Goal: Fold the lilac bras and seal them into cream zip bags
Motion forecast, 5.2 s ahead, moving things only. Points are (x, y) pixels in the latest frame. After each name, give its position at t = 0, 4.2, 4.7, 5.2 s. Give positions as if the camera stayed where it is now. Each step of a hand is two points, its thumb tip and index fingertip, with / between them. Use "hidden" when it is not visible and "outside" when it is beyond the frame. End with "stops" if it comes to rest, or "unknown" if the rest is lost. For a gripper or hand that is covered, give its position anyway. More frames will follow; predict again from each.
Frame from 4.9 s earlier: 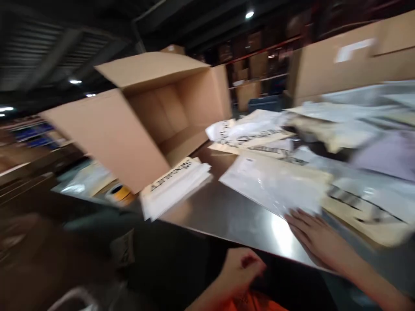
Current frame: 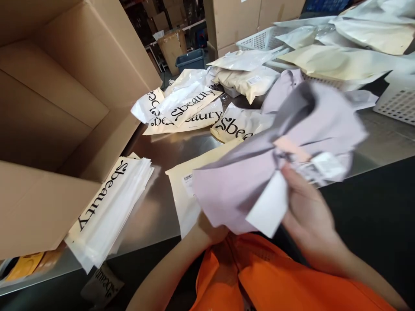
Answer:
cream zip bag: (188, 186) (223, 209) stops
lilac bra: (272, 164) (208, 181) (214, 179) (206, 189)
left hand: (230, 220)/(236, 209) (109, 182)/(105, 191) (171, 158)/(172, 163) (119, 196)/(130, 193)
right hand: (278, 161)/(272, 157) (294, 112)/(291, 109) (274, 102)/(272, 94) (192, 152)/(192, 144)

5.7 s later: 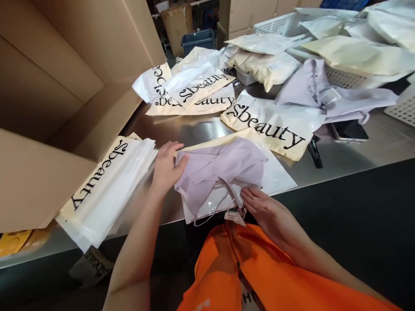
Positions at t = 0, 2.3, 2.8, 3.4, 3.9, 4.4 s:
cream zip bag: (269, 175) (224, 170) (222, 176) (221, 155) (229, 157) (219, 165)
lilac bra: (220, 173) (277, 217) (271, 218) (236, 172) (230, 177) hidden
left hand: (187, 154)/(184, 146) (240, 205)/(236, 208) (248, 212)/(249, 216) (223, 166)/(219, 180) (217, 181)/(210, 190) (201, 218)/(201, 231)
right hand: (251, 197)/(249, 187) (267, 194)/(265, 198) (252, 158)/(248, 159) (244, 167)/(246, 174) (237, 206)/(245, 217) (222, 212)/(226, 233)

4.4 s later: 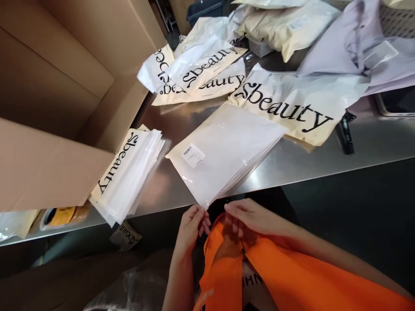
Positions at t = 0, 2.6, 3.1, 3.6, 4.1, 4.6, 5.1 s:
cream zip bag: (298, 104) (298, 104) (294, 104) (297, 67) (223, 149) (224, 153) (229, 164)

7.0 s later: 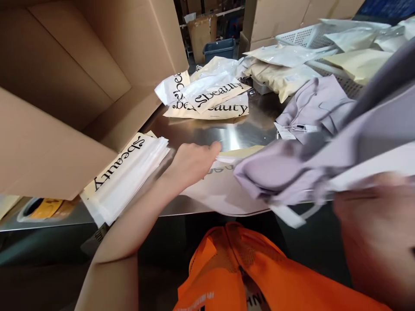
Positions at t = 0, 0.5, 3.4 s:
cream zip bag: (224, 186) (229, 173) (227, 198)
lilac bra: hidden (309, 137) (232, 168)
left hand: (204, 157)/(207, 154) (229, 207)/(232, 206) (189, 171)/(189, 147)

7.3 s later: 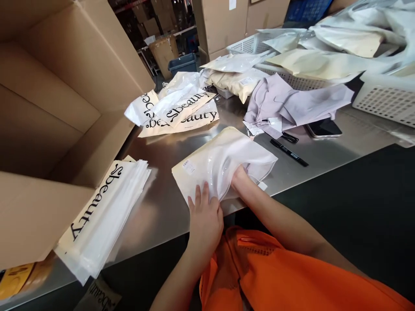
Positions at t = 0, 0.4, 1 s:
cream zip bag: (220, 164) (211, 162) (207, 162)
left hand: (214, 205)/(218, 205) (198, 190)/(196, 205) (194, 186)/(192, 201)

